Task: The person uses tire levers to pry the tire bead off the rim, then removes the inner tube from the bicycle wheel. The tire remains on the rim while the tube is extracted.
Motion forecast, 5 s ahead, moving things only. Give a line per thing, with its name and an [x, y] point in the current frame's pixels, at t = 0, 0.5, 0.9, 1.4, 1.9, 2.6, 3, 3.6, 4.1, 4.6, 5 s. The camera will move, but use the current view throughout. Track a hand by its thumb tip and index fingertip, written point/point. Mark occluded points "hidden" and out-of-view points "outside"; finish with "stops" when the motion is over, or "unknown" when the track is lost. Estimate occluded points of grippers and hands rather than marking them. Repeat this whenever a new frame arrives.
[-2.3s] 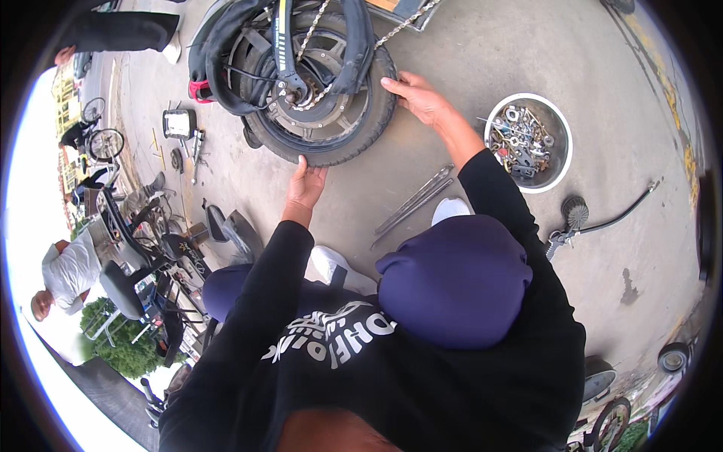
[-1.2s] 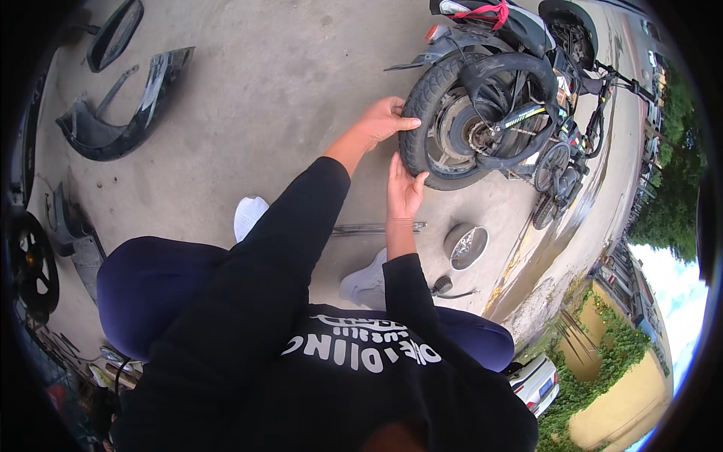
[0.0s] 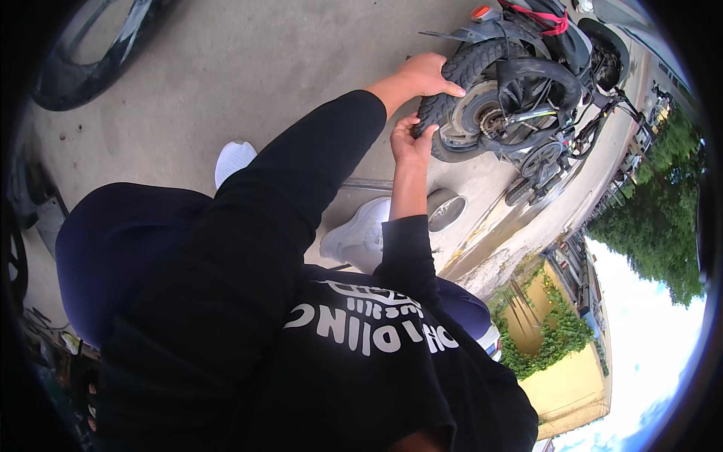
rear wheel with black tire: [474, 104] [478, 103] [477, 105] [472, 103] [462, 97] [466, 97] [466, 100] [443, 98] [451, 91] [449, 87] [465, 94]
left hand: [463, 97]/[443, 76] [463, 93]/[443, 74] [450, 105]/[432, 88] [440, 99]/[433, 87] [389, 50]/[406, 69] [414, 105]/[412, 91] [416, 120]/[417, 96] [428, 108]/[415, 93] [420, 98]/[407, 81] [416, 80]/[406, 68] [416, 108]/[416, 88]
right hand: [440, 127]/[422, 114] [444, 128]/[427, 113] [438, 139]/[424, 122] [453, 157]/[433, 139] [424, 143]/[410, 120] [415, 132]/[412, 111] [427, 143]/[424, 120] [431, 117]/[420, 116] [434, 127]/[420, 114] [437, 126]/[431, 114] [432, 132]/[429, 119]

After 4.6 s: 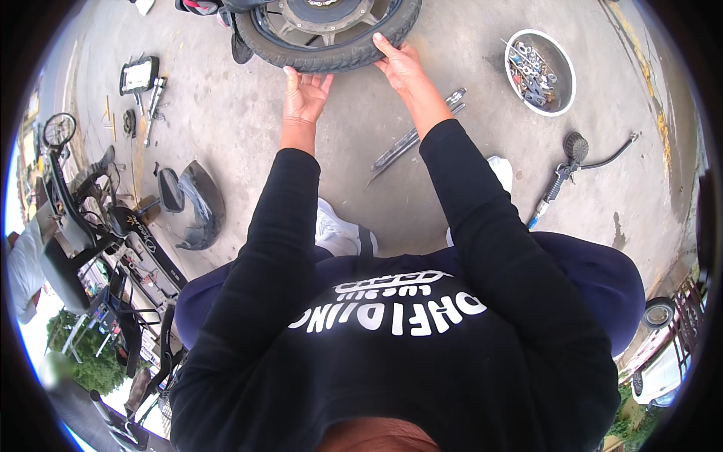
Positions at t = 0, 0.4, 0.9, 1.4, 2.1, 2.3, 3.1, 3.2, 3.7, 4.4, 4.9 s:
rear wheel with black tire: [325, 20] [322, 9] [320, 16] [322, 2] [322, 9] [318, 10] [323, 1] [327, 1] outside [330, 1] [333, 1]
left hand: [295, 61]/[307, 56] [328, 61]/[324, 52] [323, 53]/[324, 58] [286, 62]/[292, 58] [313, 63]/[319, 56] [308, 58]/[319, 55] [315, 64]/[316, 75] [326, 47]/[310, 60] [397, 44]/[365, 17] [349, 53]/[344, 43] [346, 53]/[344, 43]
right hand: [373, 36]/[378, 34] [362, 49]/[360, 44] [347, 47]/[353, 44] [373, 42]/[364, 39] [363, 44]/[357, 45] [357, 41]/[356, 47] [355, 42]/[349, 45] [348, 50]/[342, 52] [315, 83]/[312, 80] [376, 48]/[367, 30] [376, 40]/[368, 31]

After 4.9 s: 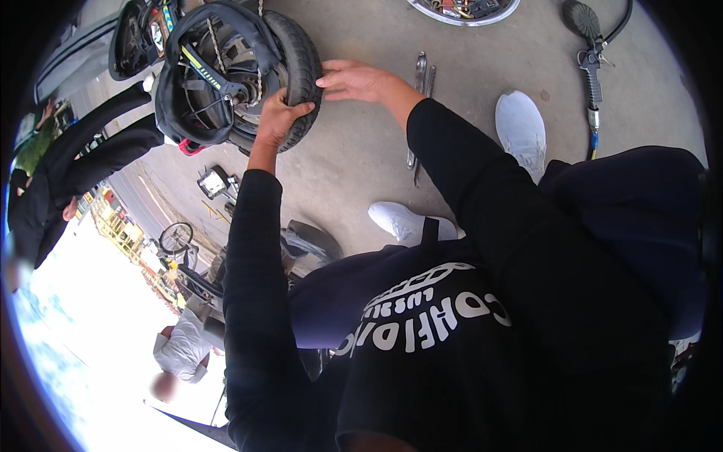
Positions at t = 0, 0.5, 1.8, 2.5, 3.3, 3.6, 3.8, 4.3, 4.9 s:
left hand: [312, 105]/[307, 96] [316, 104]/[303, 93] [316, 95]/[315, 82] [318, 94]/[316, 81] [332, 72]/[311, 68] [321, 100]/[302, 93] [320, 110]/[307, 101] [317, 113]/[307, 102] [307, 110]/[307, 97]
right hand: [318, 82]/[314, 70] [299, 81]/[303, 72] [328, 115]/[314, 103] [328, 69]/[314, 60] [325, 98]/[317, 96] [323, 118]/[317, 112] [314, 125]/[312, 121] [309, 127]/[310, 127] [299, 128]/[308, 131]

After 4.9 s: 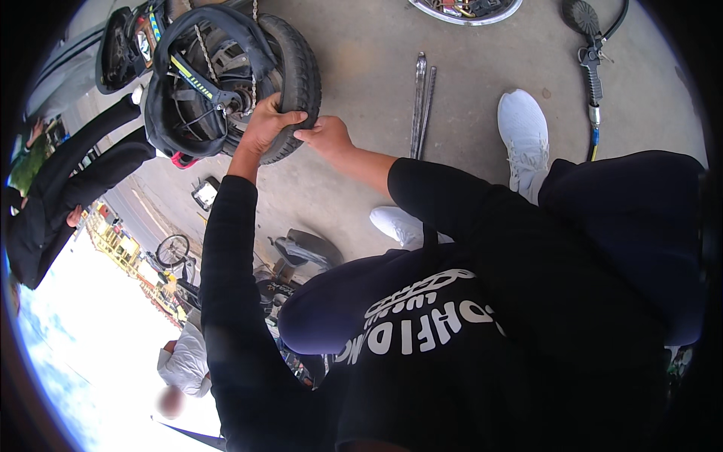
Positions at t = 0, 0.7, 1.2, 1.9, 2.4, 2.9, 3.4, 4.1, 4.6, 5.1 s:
left hand: [304, 116]/[303, 103] [331, 99]/[305, 90] [312, 100]/[303, 93] [309, 101]/[304, 93] [324, 100]/[298, 91] [317, 85]/[288, 75] [307, 88]/[300, 77] [321, 130]/[300, 118] [325, 131]/[310, 121] [328, 126]/[315, 111]
right hand: [295, 135]/[305, 137] [309, 82]/[314, 82] [323, 95]/[313, 87] [320, 89]/[316, 86] [317, 78]/[315, 84] [308, 102]/[310, 105] [300, 106]/[303, 105] [347, 58]/[346, 71] [330, 113]/[305, 104] [348, 89]/[337, 76]

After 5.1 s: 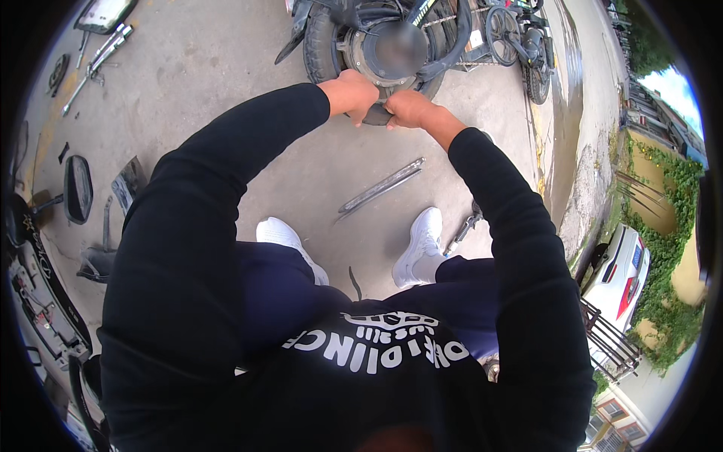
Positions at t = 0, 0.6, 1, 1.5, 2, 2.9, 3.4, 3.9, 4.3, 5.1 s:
rear wheel with black tire: [375, 59] [376, 54] [371, 56] [374, 56] [370, 62] [354, 69] [367, 65] [361, 69] [368, 68] [370, 67]
left hand: [353, 126]/[354, 106] [337, 126]/[337, 110] [335, 133]/[335, 110] [355, 134]/[357, 119] [325, 83]/[281, 83] [329, 110]/[301, 97] [327, 76]/[275, 70] [350, 118]/[314, 112] [332, 78]/[283, 69] [337, 84]/[286, 70]
right hand: [391, 129]/[393, 115] [415, 121]/[407, 103] [407, 125]/[406, 109] [410, 119]/[408, 104] [404, 125]/[405, 122] [394, 131]/[390, 121] [410, 128]/[400, 119] [394, 134]/[393, 120] [384, 135]/[381, 127] [394, 134]/[398, 129]

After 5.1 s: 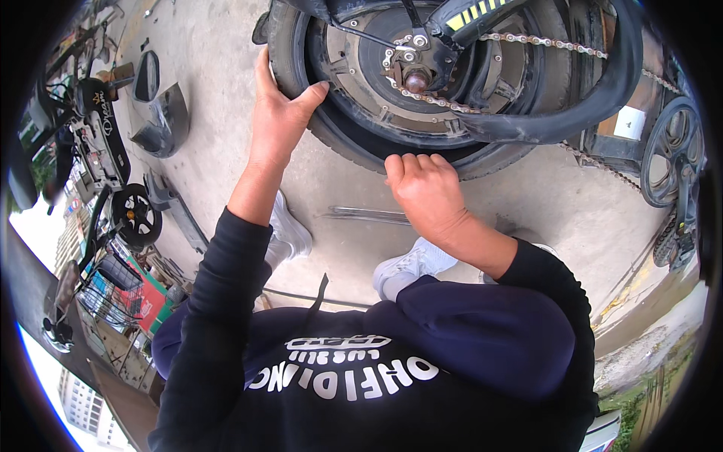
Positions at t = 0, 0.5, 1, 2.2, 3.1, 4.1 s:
left hand: [324, 89]/[276, 53] [337, 138]/[311, 107] [352, 115]/[304, 95] [362, 144]/[339, 122] [348, 117]/[321, 99] [350, 135]/[359, 135]
right hand: [405, 180]/[407, 179] [446, 176]/[445, 169] [400, 192]/[398, 163] [422, 186]/[420, 157] [430, 192]/[418, 162] [428, 136]/[392, 121]

